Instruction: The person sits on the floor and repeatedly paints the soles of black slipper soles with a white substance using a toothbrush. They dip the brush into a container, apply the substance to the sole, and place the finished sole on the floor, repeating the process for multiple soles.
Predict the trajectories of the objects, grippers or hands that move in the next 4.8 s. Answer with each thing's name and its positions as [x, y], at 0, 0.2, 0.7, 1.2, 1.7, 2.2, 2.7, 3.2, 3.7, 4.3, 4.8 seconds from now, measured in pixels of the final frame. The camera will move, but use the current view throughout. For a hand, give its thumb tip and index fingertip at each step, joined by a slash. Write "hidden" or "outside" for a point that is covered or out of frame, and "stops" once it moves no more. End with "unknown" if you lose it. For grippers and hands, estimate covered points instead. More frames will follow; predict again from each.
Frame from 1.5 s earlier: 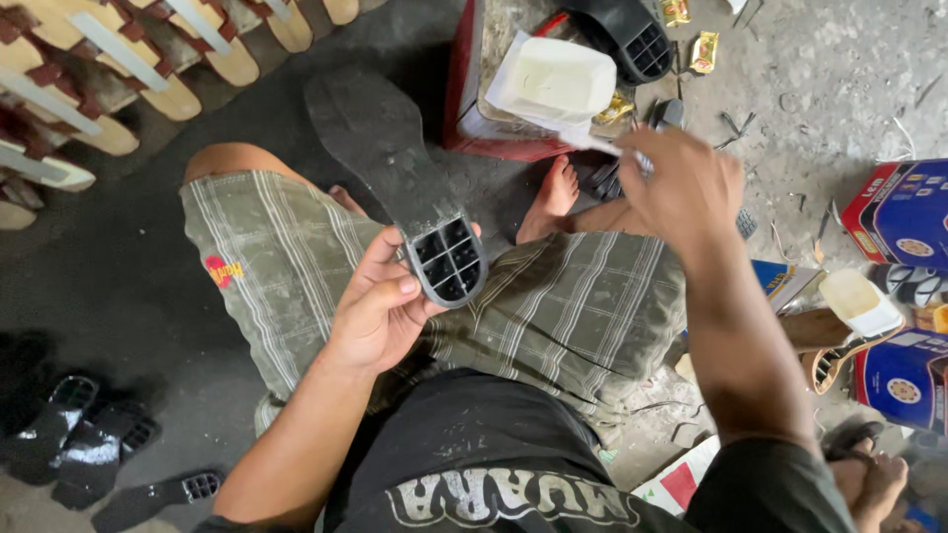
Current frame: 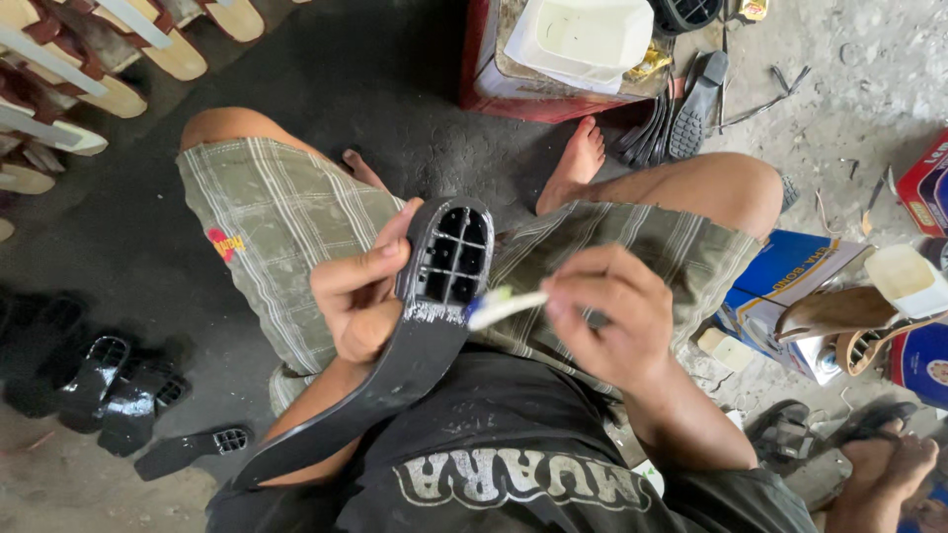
white toothbrush: [521, 303] [497, 323] [549, 153] [554, 120] [537, 132] [570, 61] outside outside [486, 129] [589, 97] [656, 76]
black slipper sole: [391, 363] [402, 360] [171, 255] [16, 512] outside [187, 412] stops
black slipper sole: outside outside outside hidden hidden hidden outside outside [412, 55] [470, 252] [439, 232]
left hand: [433, 286]/[426, 304] [435, 290]/[414, 252] [382, 296]/[297, 189] [148, 375]/[195, 330] [228, 502]/[244, 468] [261, 350]/[262, 361] [361, 146]/[350, 104] [426, 156]/[409, 121] [400, 86]/[321, 6] [428, 204]/[483, 210] [319, 186]/[450, 162]
right hand: [552, 293]/[557, 287] [525, 313]/[526, 300] [562, 164]/[559, 152] [566, 138]/[565, 128] [544, 141]/[544, 132] [556, 95]/[561, 80] outside outside [491, 189]/[491, 101] outside [683, 83]/[685, 72]

